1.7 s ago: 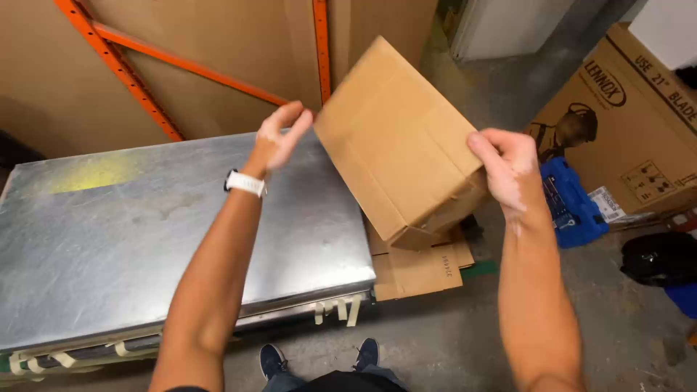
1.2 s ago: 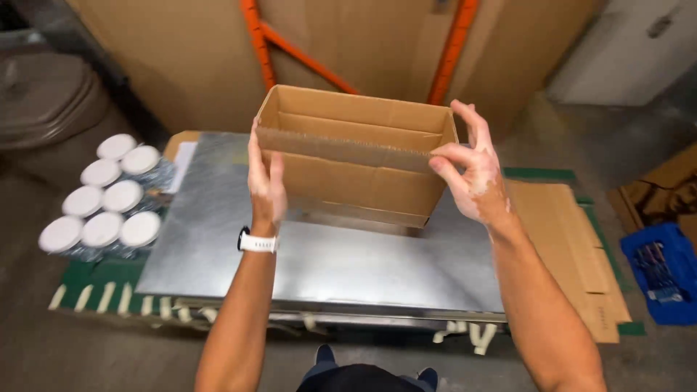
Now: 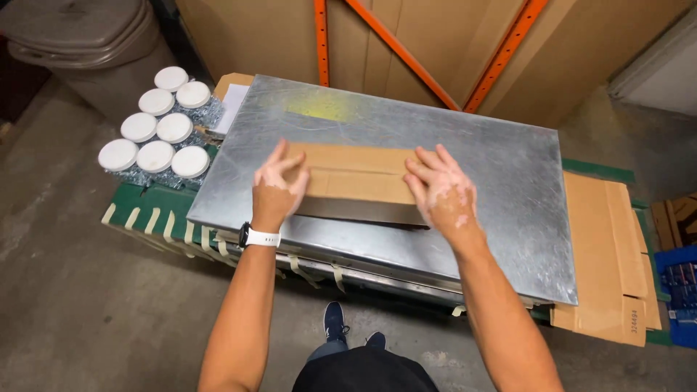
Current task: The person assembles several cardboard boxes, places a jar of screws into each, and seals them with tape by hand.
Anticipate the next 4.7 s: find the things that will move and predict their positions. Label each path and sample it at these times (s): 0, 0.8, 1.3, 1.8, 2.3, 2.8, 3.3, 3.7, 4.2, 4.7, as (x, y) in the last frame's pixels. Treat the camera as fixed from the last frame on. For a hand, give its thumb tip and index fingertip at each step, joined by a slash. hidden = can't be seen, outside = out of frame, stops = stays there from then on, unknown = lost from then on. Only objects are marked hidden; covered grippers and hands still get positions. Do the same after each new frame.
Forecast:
cardboard box: (354, 183) (323, 184) (336, 186) (333, 182) (343, 183) (338, 191) (342, 194) (335, 189) stops
strip of masking tape: (339, 278) (339, 278) (339, 278) (339, 275) (334, 228) (317, 178) (336, 167) (324, 173) stops
left hand: (308, 168)/(305, 149) (282, 174)/(278, 156) (323, 285)/(314, 275) (344, 283)/(343, 287) (296, 178)/(294, 181) (296, 144)/(297, 145) (275, 145)/(277, 152) (260, 158)/(256, 167) (259, 162)/(254, 172) (259, 163)/(244, 164)
right hand: (405, 176)/(404, 163) (356, 186)/(359, 175) (334, 187)/(333, 180) (333, 187)/(333, 183) (330, 183)/(338, 174) (322, 190)/(321, 193) (388, 186)/(390, 191) stops

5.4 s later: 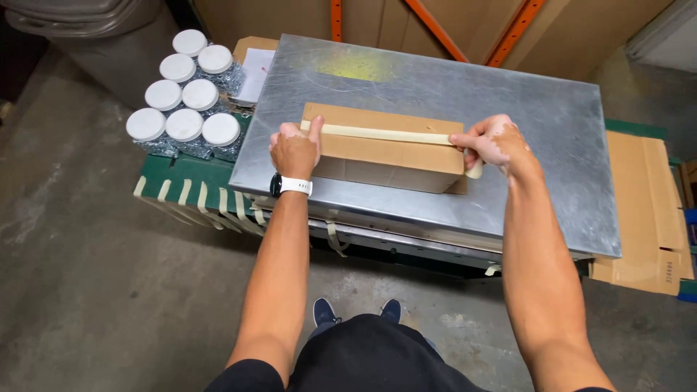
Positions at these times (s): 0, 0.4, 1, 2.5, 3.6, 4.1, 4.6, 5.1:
cardboard box: (383, 145) (384, 146) (381, 144) (385, 145) (341, 114) (345, 129) (359, 127) (371, 135)
white-lidded jar of screws: (223, 135) (223, 135) (223, 135) (223, 135) (223, 135) (223, 135) (224, 131) (239, 139)
left hand: (320, 116)/(301, 129) (319, 118)/(304, 131) (319, 117)/(303, 130) (319, 115)/(312, 130) (259, 114)/(259, 127) (256, 115)/(269, 116) (235, 133)/(215, 92) (232, 156)/(235, 113)
right hand: (453, 140)/(459, 149) (454, 152)/(454, 166) (368, 141)/(372, 123) (459, 110)/(463, 122) (358, 149)/(363, 85) (360, 164)/(360, 94) (376, 164)/(374, 96) (390, 171)/(386, 102)

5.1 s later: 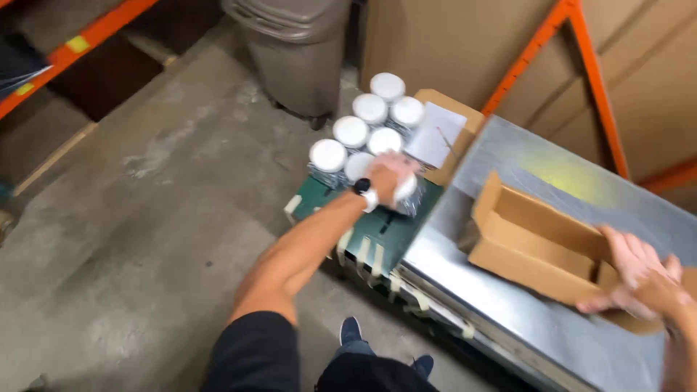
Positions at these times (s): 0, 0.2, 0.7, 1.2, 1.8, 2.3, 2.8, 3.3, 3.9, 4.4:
cardboard box: (555, 248) (548, 244) (556, 242) (576, 240) (567, 235) (563, 236) (562, 236) (562, 238) (569, 243) (567, 245)
white-lidded jar of screws: (404, 193) (441, 144) (579, 236) (596, 246) (596, 246) hidden hidden hidden hidden hidden
strip of masking tape: (468, 331) (468, 331) (468, 331) (468, 331) (468, 331) (468, 331) (464, 321) (514, 343) (558, 262) (576, 217)
left hand: (390, 206)/(414, 168) (427, 185)/(431, 123) (543, 261)/(557, 197) (529, 216)/(551, 170) (515, 214)/(503, 161) (514, 214)/(519, 191) (463, 327)/(452, 322) (512, 353)/(507, 347) (556, 186)/(550, 184) (502, 168)/(497, 173)
right hand: (575, 304)/(596, 225) (571, 305)/(596, 223) (563, 301)/(611, 216) (581, 311)/(659, 246) (622, 266)/outside (561, 261)/(578, 229) (571, 258)/(586, 233) (574, 255)/(575, 234) (545, 240)/(554, 244) (645, 251)/(645, 270)

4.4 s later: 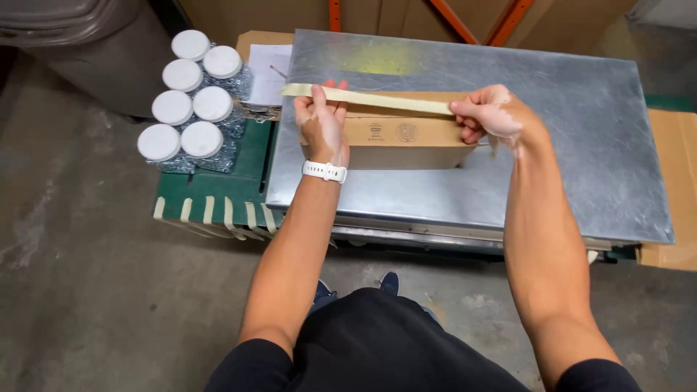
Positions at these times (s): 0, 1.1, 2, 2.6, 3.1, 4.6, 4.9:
cardboard box: (397, 131) (391, 126) (392, 125) (390, 126) (391, 125) (411, 117) (494, 97)
strip of masking tape: (387, 102) (375, 114) (392, 113) (393, 116) (391, 112) (414, 105) (500, 84)
left hand: (311, 87)/(313, 93) (309, 112)/(276, 117) (317, 102)/(298, 120) (317, 101)/(301, 123) (317, 101)/(303, 124) (351, 102)/(337, 113) (443, 76)/(420, 90)
right hand: (449, 105)/(457, 121) (440, 113)/(452, 132) (464, 111)/(473, 120) (475, 138)/(490, 127) (469, 118)/(464, 129) (485, 117)/(485, 134) (562, 106)/(553, 125)

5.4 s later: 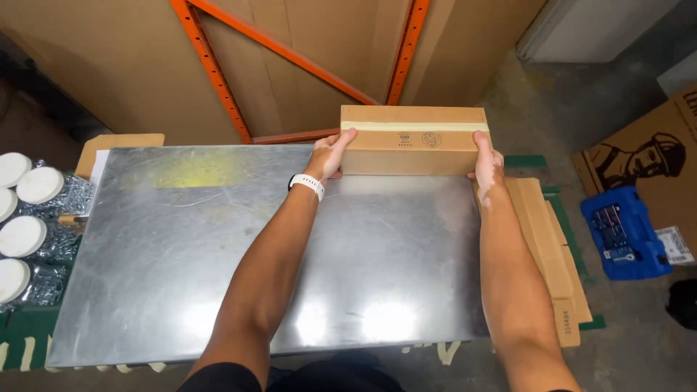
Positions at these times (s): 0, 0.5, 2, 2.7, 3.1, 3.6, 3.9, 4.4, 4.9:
cardboard box: (544, 256) (544, 256) (503, 250) (586, 258) (450, 233) (198, 252) (179, 271) (211, 260) (226, 251)
strip of masking tape: (414, 127) (417, 120) (414, 111) stops
left hand: (355, 130)/(343, 136) (358, 123)/(346, 131) outside (496, 324)/(481, 350) (327, 305)/(268, 229) (156, 330)/(72, 229) (138, 329)/(74, 252) (129, 275)/(119, 264) (147, 240)/(148, 219)
right hand: (476, 132)/(480, 150) (475, 123)/(477, 142) (544, 287)/(560, 287) (675, 268)/(683, 255) (345, 219)/(348, 208) (249, 218)/(268, 198) (234, 324)/(254, 260) (261, 268)/(285, 210) (241, 253)/(249, 232)

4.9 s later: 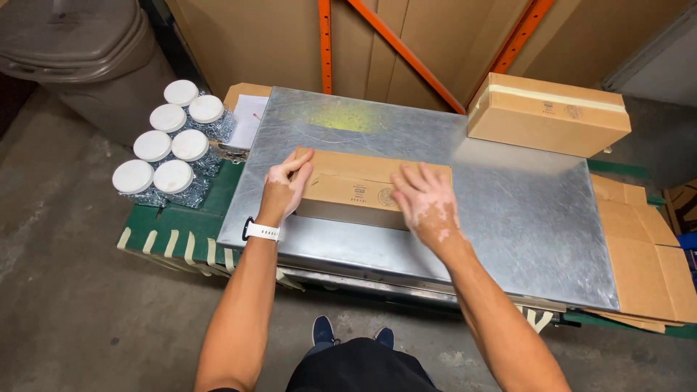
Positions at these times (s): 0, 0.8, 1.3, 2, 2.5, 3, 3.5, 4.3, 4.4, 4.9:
strip of masking tape: (285, 279) (270, 269) (281, 265) (326, 173) (331, 186) (331, 166) (344, 163) (349, 171) (350, 171) (359, 171)
left hand: (311, 164)/(314, 148) (281, 271)/(279, 271) (288, 257)/(290, 264) (318, 138)/(317, 137) (307, 136)/(309, 139) (296, 139)/(299, 143) (285, 142)/(284, 152) (292, 159)/(267, 160) (293, 160)/(257, 157) (298, 155)/(292, 165)
right hand: (388, 189)/(391, 175) (359, 197)/(362, 172) (358, 193)/(356, 176) (326, 178)/(332, 175) (331, 192)/(350, 173) (355, 182)/(358, 189) (401, 177)/(407, 189) (409, 180)/(408, 189) stops

